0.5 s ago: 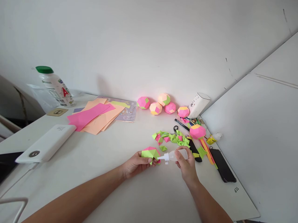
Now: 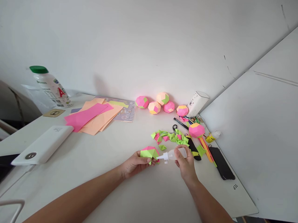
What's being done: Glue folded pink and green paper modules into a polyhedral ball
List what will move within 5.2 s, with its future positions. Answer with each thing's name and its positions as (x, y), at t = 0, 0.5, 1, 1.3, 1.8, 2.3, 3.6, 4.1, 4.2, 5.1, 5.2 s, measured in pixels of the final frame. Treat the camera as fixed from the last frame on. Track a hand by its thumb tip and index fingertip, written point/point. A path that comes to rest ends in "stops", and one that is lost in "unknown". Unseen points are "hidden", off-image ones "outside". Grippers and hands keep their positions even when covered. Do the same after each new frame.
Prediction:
left hand: (152, 160)/(154, 158) (152, 160)/(154, 158) (152, 161)/(155, 160) (152, 161)/(155, 160) (152, 161)/(155, 159) (152, 161)/(155, 158) (152, 162)/(155, 159) (152, 161)/(154, 159) (151, 162)/(155, 159) (148, 170)/(157, 158) (148, 170)/(157, 159)
right hand: (175, 149)/(177, 150) (175, 147)/(176, 150) (175, 146)/(175, 151) (176, 145)/(175, 151) (176, 146)/(176, 150) (176, 146)/(176, 151) (175, 147)/(174, 151) (175, 147)/(175, 151) (176, 147)/(175, 151) (168, 151)/(174, 141) (169, 151)/(174, 141)

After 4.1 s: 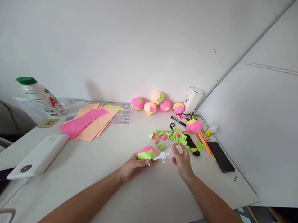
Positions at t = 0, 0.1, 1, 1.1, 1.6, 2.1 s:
pink and green paper ball: (148, 154) (148, 155) (147, 155) (147, 155) (148, 157) (152, 161)
left hand: (150, 162)/(152, 159) (149, 162)/(153, 159) (146, 170)/(155, 158) (146, 171)/(155, 159) (147, 174)/(156, 158) (153, 178)/(160, 165)
right hand: (172, 146)/(173, 149) (173, 145)/(173, 149) (167, 149)/(172, 140) (167, 149)/(172, 139) (177, 152)/(177, 149) (163, 158)/(162, 152)

